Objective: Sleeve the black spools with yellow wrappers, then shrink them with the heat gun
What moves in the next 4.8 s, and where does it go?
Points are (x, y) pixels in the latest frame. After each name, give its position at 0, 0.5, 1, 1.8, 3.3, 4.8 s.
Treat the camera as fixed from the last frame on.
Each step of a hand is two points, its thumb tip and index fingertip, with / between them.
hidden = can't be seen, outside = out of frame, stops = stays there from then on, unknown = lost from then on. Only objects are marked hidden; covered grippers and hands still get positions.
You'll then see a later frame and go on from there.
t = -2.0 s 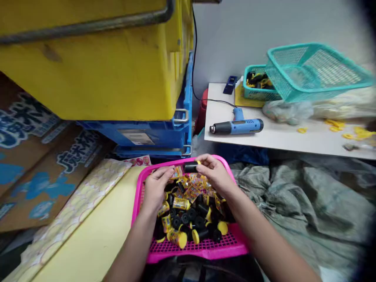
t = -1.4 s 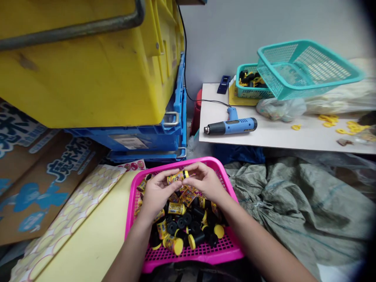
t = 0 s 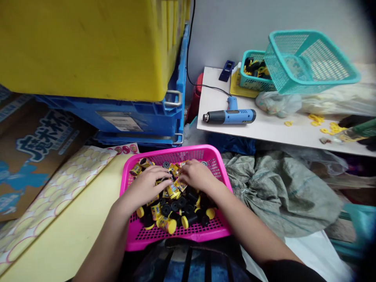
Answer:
yellow printed wrapper: hidden (178, 167) (173, 167) (169, 165) (171, 170) hidden
left hand: (172, 182)/(175, 177) (175, 174)/(171, 168) (172, 164)/(169, 165) (168, 159)/(166, 158) (181, 174)/(177, 163) (188, 167)/(189, 163)
right hand: (180, 177)/(181, 173) (178, 165)/(181, 171) (182, 161)/(187, 168) (183, 188)/(192, 181) (186, 166)/(178, 159) (194, 163)/(193, 154)

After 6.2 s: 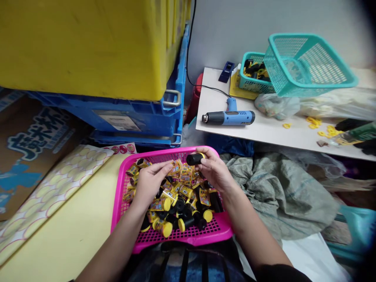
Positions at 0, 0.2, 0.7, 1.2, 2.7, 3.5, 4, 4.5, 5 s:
black spool with yellow cap: (196, 159) (189, 165) (178, 170) (178, 172) hidden hidden hidden hidden hidden
black spool with yellow cap: hidden hidden hidden hidden hidden hidden hidden (187, 157) (180, 163)
left hand: (172, 165)/(172, 161) (171, 165)/(172, 160) (182, 174)/(180, 164) (184, 175)/(181, 166) (179, 177)/(179, 174) (177, 163)/(176, 160) (175, 164)/(172, 163) (166, 161)/(164, 157) (162, 160)/(163, 157)
right hand: (201, 160)/(198, 153) (194, 164)/(193, 159) (183, 175)/(183, 163) (187, 167)/(179, 164) (189, 171)/(189, 167) (184, 170)/(187, 173) (193, 163)/(194, 160) (185, 156)/(189, 153) (184, 163)/(185, 157)

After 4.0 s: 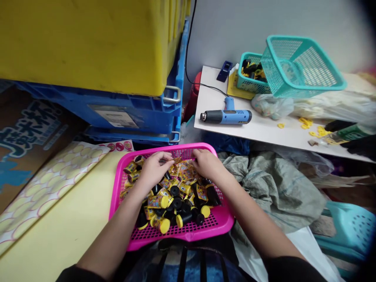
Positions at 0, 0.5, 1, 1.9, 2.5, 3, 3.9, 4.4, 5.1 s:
black spool with yellow cap: hidden (186, 154) (180, 160) (182, 162) (173, 165) (175, 170) hidden hidden hidden
yellow printed wrapper: hidden (166, 160) (165, 162) (170, 163) (169, 165) (172, 171) hidden hidden hidden
yellow printed wrapper: hidden hidden hidden hidden hidden hidden hidden (179, 159) (167, 163)
left hand: (174, 161)/(170, 161) (165, 158)/(163, 155) (161, 157)/(162, 154) (164, 160)/(166, 157) (178, 170)/(177, 157) (185, 175)/(181, 161) (162, 205)/(166, 186) (177, 161)/(171, 148) (165, 159)/(165, 158)
right hand: (192, 160)/(192, 158) (184, 153)/(188, 150) (184, 160)/(184, 154) (185, 156)/(185, 159) (183, 164)/(179, 157) (183, 166)/(175, 163) (183, 170)/(185, 167) (184, 155)/(186, 161) (192, 153)/(191, 145)

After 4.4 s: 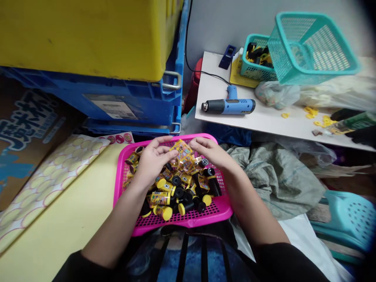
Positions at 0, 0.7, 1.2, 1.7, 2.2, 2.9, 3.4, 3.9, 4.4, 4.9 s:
black spool with yellow cap: hidden (188, 144) (184, 153) (175, 155) (175, 159) hidden hidden hidden hidden hidden
yellow printed wrapper: (181, 150) (168, 154) (169, 155) (171, 157) (173, 160) hidden hidden hidden hidden hidden
left hand: (179, 151)/(173, 139) (166, 149)/(167, 148) (163, 148)/(165, 147) (179, 159)/(175, 150) (185, 163)/(181, 154) (160, 173)/(162, 169) (180, 160)/(176, 147) (168, 158)/(169, 150) (169, 152)/(171, 150) (181, 154)/(175, 144)
right hand: (186, 145)/(188, 152) (195, 142)/(194, 135) (188, 150)/(185, 148) (182, 162)/(180, 149) (182, 158)/(176, 153) (188, 165)/(189, 164) (181, 159)/(188, 161) (186, 161)/(186, 157) (187, 163)/(189, 160) (190, 148)/(186, 158)

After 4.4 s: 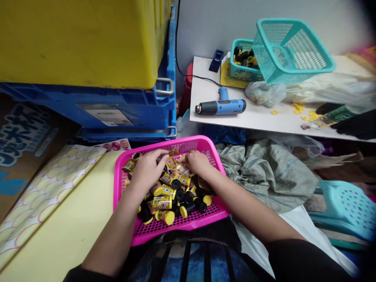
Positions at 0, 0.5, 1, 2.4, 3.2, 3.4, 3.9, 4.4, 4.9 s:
black spool with yellow cap: hidden hidden hidden (188, 161) (178, 154) (171, 160) (174, 161) (176, 163) (166, 162)
yellow printed wrapper: hidden (186, 152) (184, 146) (167, 154) (169, 156) (166, 161) (171, 163) (173, 165) (163, 163)
left hand: (167, 156)/(169, 154) (179, 157)/(172, 148) (188, 153)/(178, 140) (164, 153)/(163, 150) (172, 158)/(171, 149) (177, 163)/(174, 153) (181, 165)/(177, 154) (186, 169)/(181, 157) (163, 161)/(164, 153)
right hand: (186, 166)/(187, 162) (187, 151)/(184, 160) (189, 141)/(177, 143) (186, 161)/(184, 155) (181, 156)/(182, 148) (180, 158)/(178, 152) (184, 156)/(175, 153) (185, 159)/(178, 156) (196, 138)/(184, 148)

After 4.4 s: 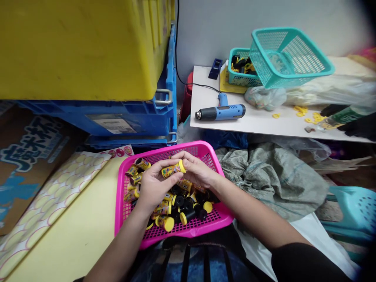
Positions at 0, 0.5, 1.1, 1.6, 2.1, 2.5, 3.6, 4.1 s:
black spool with yellow cap: (174, 168) (164, 167) hidden hidden hidden hidden hidden hidden
yellow printed wrapper: (170, 170) (161, 168) hidden hidden hidden hidden hidden hidden
yellow printed wrapper: hidden hidden hidden hidden hidden (173, 160) (170, 159) (165, 166)
left hand: (183, 174)/(179, 162) (161, 166)/(163, 158) (151, 170)/(155, 162) (166, 169)/(171, 164) (166, 165)/(170, 164) (180, 161)/(174, 149) (168, 157)/(166, 155) (161, 163)/(162, 160)
right hand: (182, 164)/(176, 161) (193, 144)/(182, 153) (185, 186)/(181, 183) (193, 182)/(190, 181) (184, 162)/(186, 165) (180, 160)/(182, 166) (203, 185)/(202, 181) (190, 162)/(194, 160)

